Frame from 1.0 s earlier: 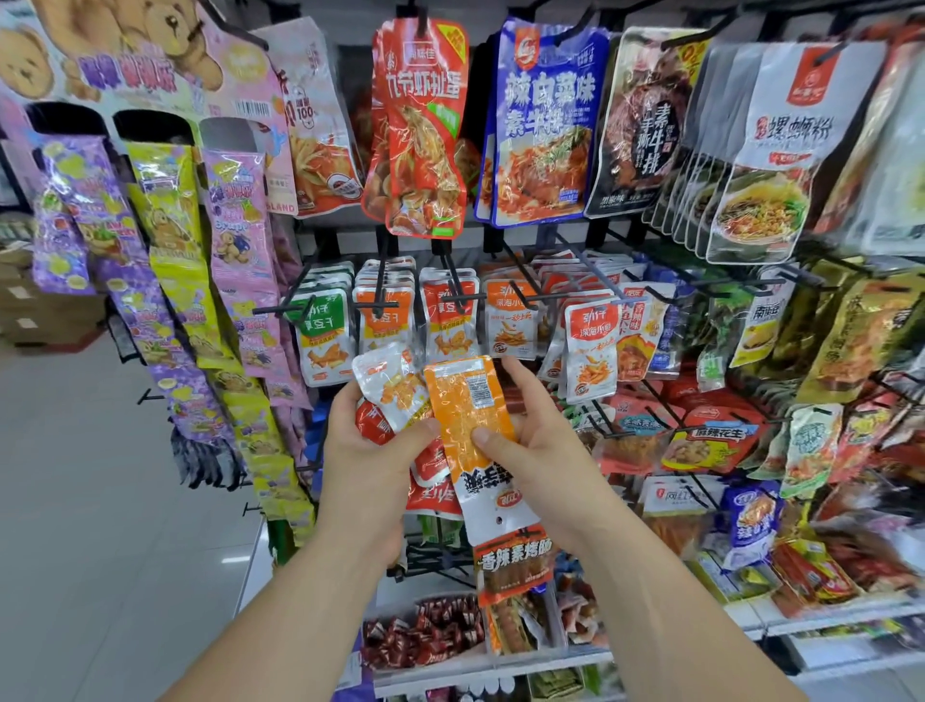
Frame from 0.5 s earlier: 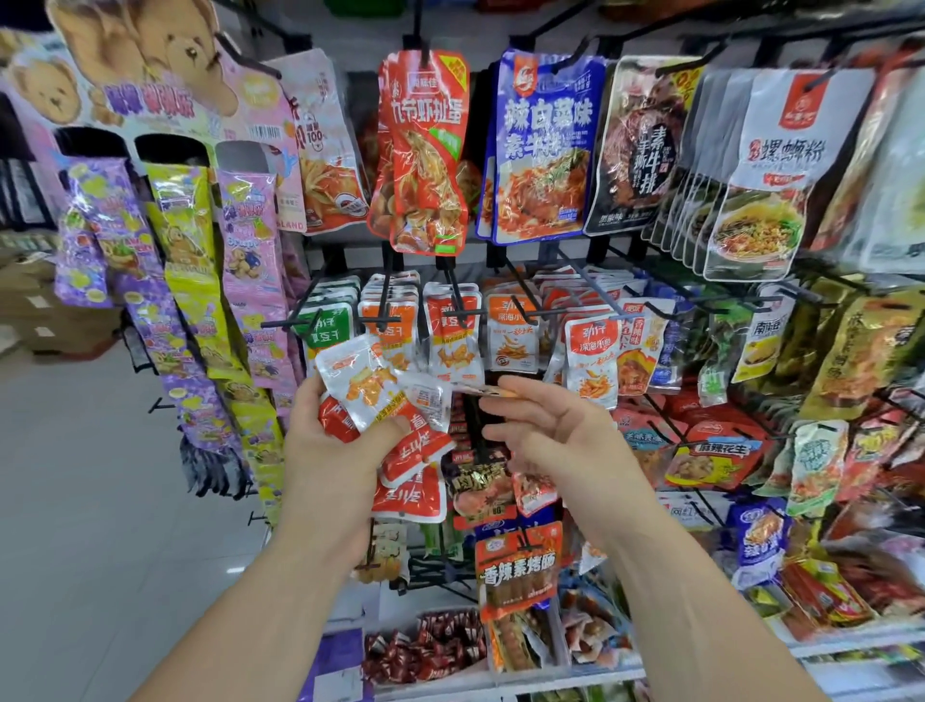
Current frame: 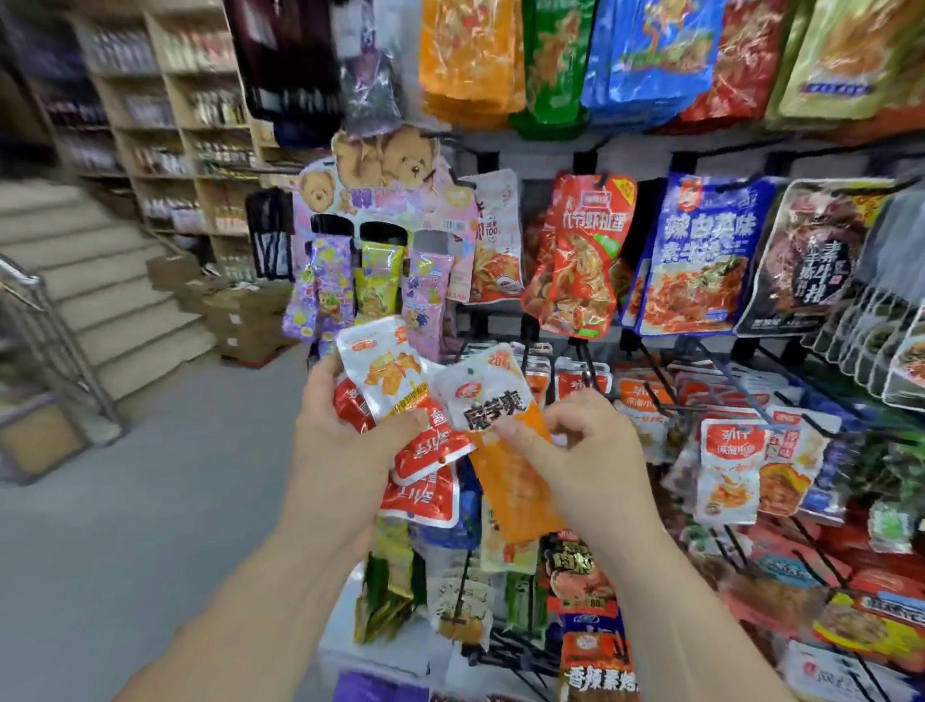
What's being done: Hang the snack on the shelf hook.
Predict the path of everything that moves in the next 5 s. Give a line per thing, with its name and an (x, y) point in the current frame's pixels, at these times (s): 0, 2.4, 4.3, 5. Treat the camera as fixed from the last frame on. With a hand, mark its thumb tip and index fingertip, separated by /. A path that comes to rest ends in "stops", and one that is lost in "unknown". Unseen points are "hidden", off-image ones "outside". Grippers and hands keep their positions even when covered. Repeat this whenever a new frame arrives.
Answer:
orange and white snack packet: (502, 439) (501, 14) (460, 24) hidden
red and white snack packet: (400, 394) (300, 60) (482, 405) (627, 531)
red and white snack packet: (356, 410) (265, 72) (439, 383) (531, 517)
left hand: (427, 409)/(374, 344) (306, 26)/(282, 3) (489, 450)/(493, 351) (559, 561)/(542, 451)
right hand: (497, 419)/(540, 457) outside (462, 393)/(493, 309) (620, 507)/(664, 513)

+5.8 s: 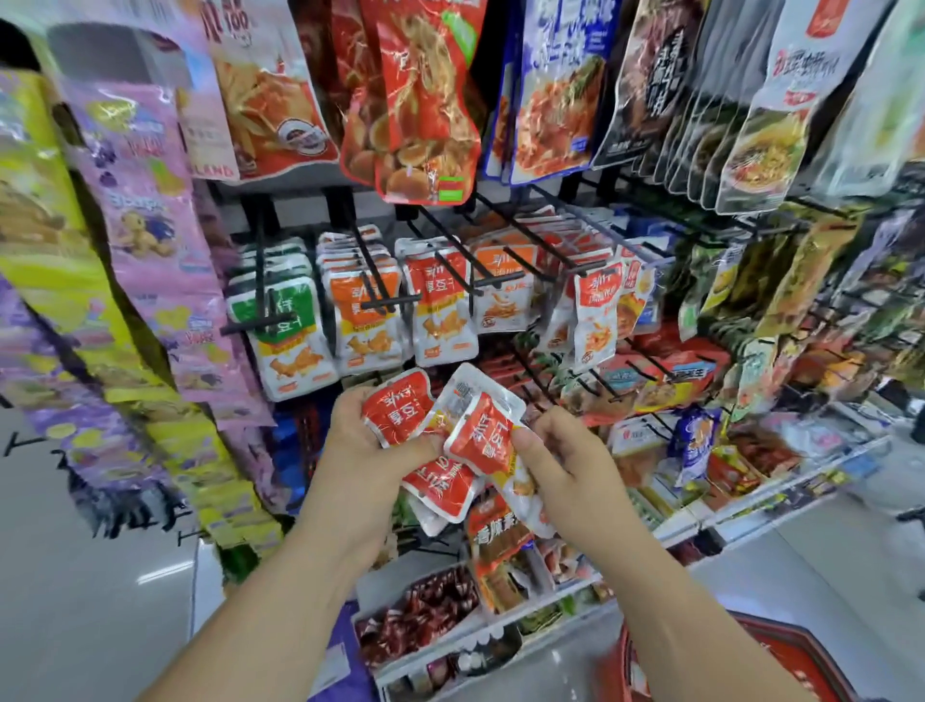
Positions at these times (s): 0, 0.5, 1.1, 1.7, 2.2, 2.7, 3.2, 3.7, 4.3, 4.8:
red and white snack packet: (502, 460) (508, 445) (525, 412) (497, 359) (492, 364) (463, 324) (443, 309) (449, 306) (436, 301) (434, 298)
red and white snack packet: (460, 412) (465, 446) (438, 426) (405, 407) (399, 398) (392, 396) (385, 397) (396, 399) (402, 391) (402, 393)
red and white snack packet: (405, 427) (425, 436) (392, 431) (352, 413) (345, 407) (339, 404) (333, 407) (341, 410) (349, 401) (347, 404)
left hand: (443, 439)/(404, 392) (458, 444)/(422, 396) (447, 426)/(391, 387) (417, 413)/(353, 373) (411, 406)/(348, 363) (401, 405)/(346, 366) (395, 407)/(340, 369) (405, 406)/(353, 371) stops
right hand: (516, 426)/(536, 461) (505, 400)/(496, 387) (506, 358)/(502, 343) (483, 306)/(502, 327) (488, 308)/(489, 327) (453, 292)/(494, 325) (445, 287)/(465, 318) (445, 324)/(448, 301) (453, 345)/(430, 299) (478, 350)/(429, 303)

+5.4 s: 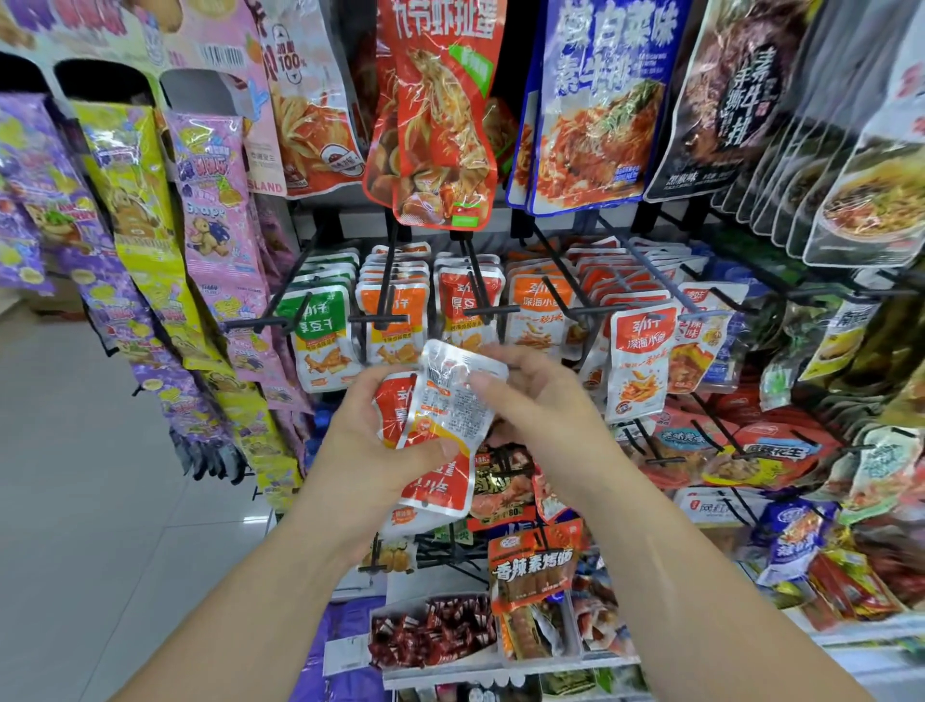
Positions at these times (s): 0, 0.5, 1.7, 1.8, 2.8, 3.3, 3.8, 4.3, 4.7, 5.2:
red and white snack packet: (448, 427) (506, 378) (495, 402) (487, 397) (469, 331) (466, 323) (476, 298) stops
red and white snack packet: (396, 420) (449, 467) (408, 443) (407, 440) (384, 444) (397, 441) (455, 423) (480, 396) (487, 386) (484, 382)
left hand: (458, 448)/(423, 377) (430, 385)/(447, 392) (429, 418)/(396, 363) (430, 418)/(397, 365) (392, 417)/(370, 367) (405, 410)/(383, 361) (471, 404)/(449, 359) (478, 364)/(479, 341) (476, 335)/(475, 326) (472, 335)/(466, 337)
right hand: (471, 376)/(473, 355) (527, 390)/(538, 405) (507, 334)/(493, 347) (498, 332)/(485, 345) (489, 309)/(495, 319) (466, 326)/(503, 335) (494, 360)/(495, 360) (491, 350)/(489, 359) (496, 340)/(499, 359) (512, 314)/(510, 359)

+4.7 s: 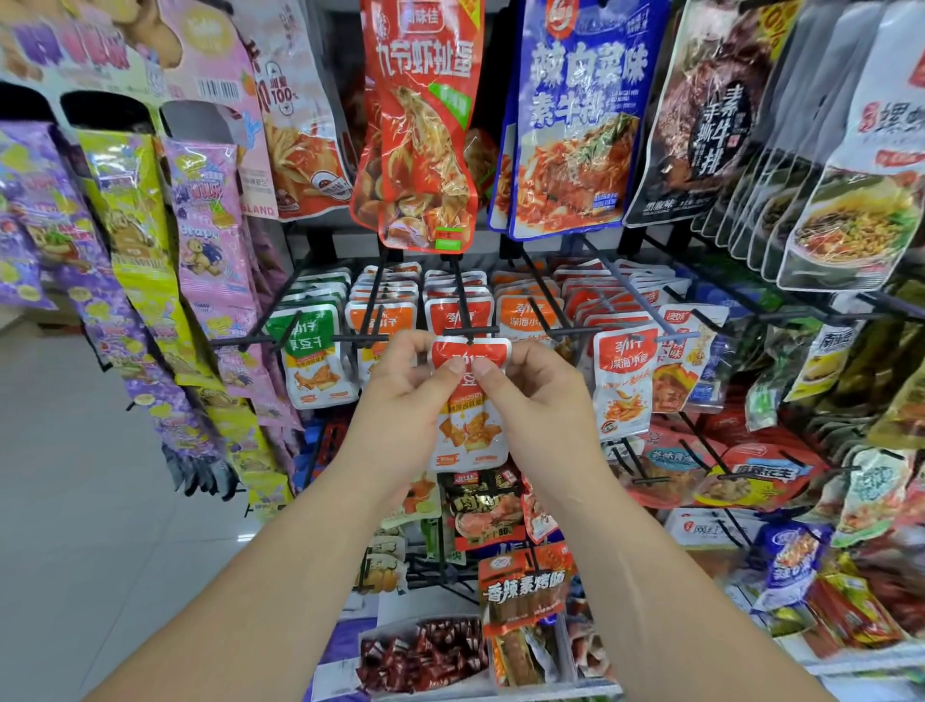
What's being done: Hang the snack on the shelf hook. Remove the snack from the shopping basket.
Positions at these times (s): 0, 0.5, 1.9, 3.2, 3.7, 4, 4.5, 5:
red and white snack packet: (470, 404) (468, 400) (460, 364) hidden hidden hidden hidden hidden
left hand: (459, 354)/(458, 345) (456, 354)/(450, 356) (490, 518)/(476, 502) outside outside outside outside outside
right hand: (478, 359)/(482, 377) (494, 334)/(494, 378) (591, 557)/(601, 560) outside outside outside outside outside

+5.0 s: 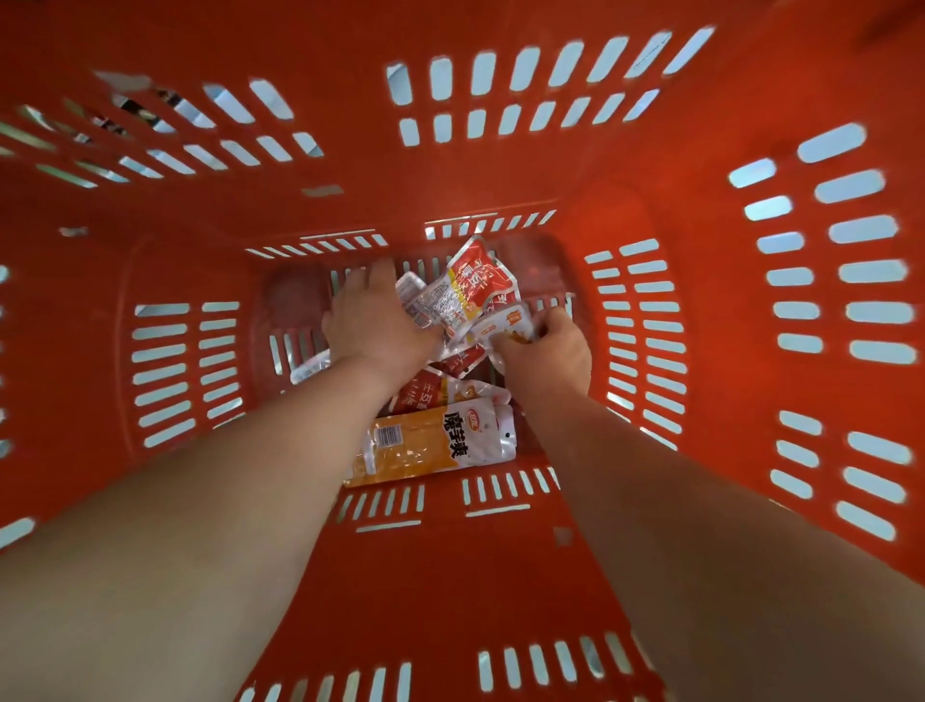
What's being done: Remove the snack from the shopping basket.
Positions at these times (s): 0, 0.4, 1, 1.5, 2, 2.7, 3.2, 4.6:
bunch of red and orange snack packets: (448, 355) (442, 345) (425, 407) (412, 390) (428, 391) (442, 419) (457, 411) (462, 385)
left hand: (438, 329)/(392, 269) (413, 349)/(409, 316) (340, 420)/(335, 401) (382, 388)/(353, 355) (392, 397)/(370, 343) (419, 430)/(395, 399) (415, 424)/(409, 392) (441, 381)/(434, 350)
right hand: (493, 333)/(516, 330) (499, 294)/(508, 294) (457, 404)/(463, 362) (450, 453)/(459, 380) (451, 453)/(452, 407) (460, 443)/(461, 415) (499, 412)/(505, 396) (469, 382)/(477, 370)

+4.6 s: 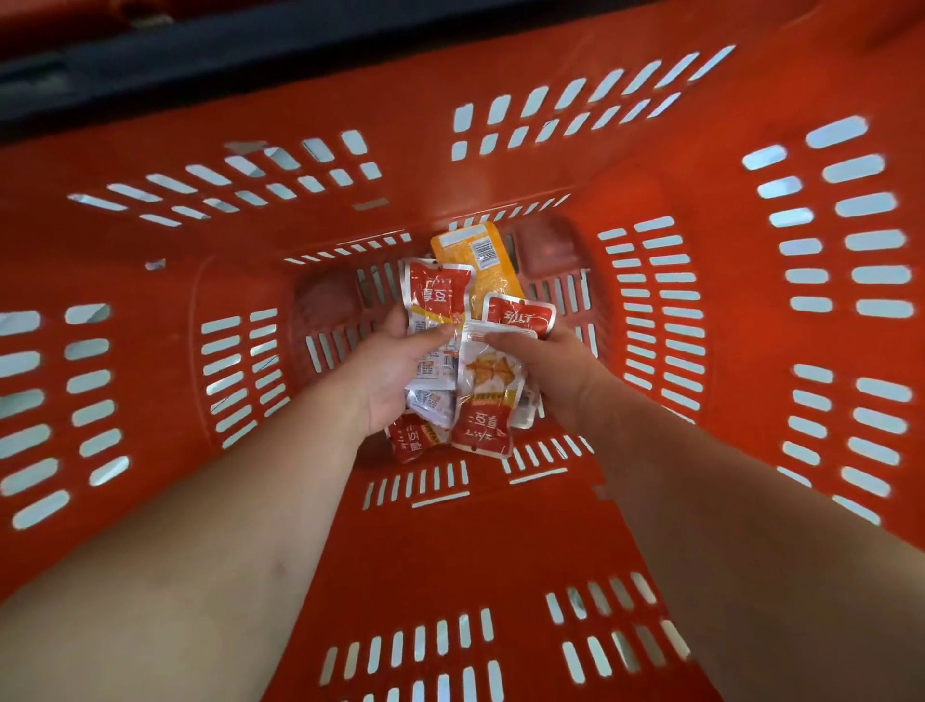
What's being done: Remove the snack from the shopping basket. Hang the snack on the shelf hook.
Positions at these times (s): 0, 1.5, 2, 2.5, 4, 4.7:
bunch of red and orange snack packets: (465, 347) (365, 371) (365, 371) (439, 436) hidden hidden
red and white snack packet: (413, 437) (456, 421) (452, 418) (767, 473) hidden hidden
left hand: (455, 333)/(448, 304) (382, 374)/(352, 340) (382, 370)/(345, 340) (476, 445)/(408, 375) unknown
right hand: (483, 334)/(489, 325) (463, 373)/(457, 358) (466, 413)/(459, 409) (694, 400)/(695, 396) unknown

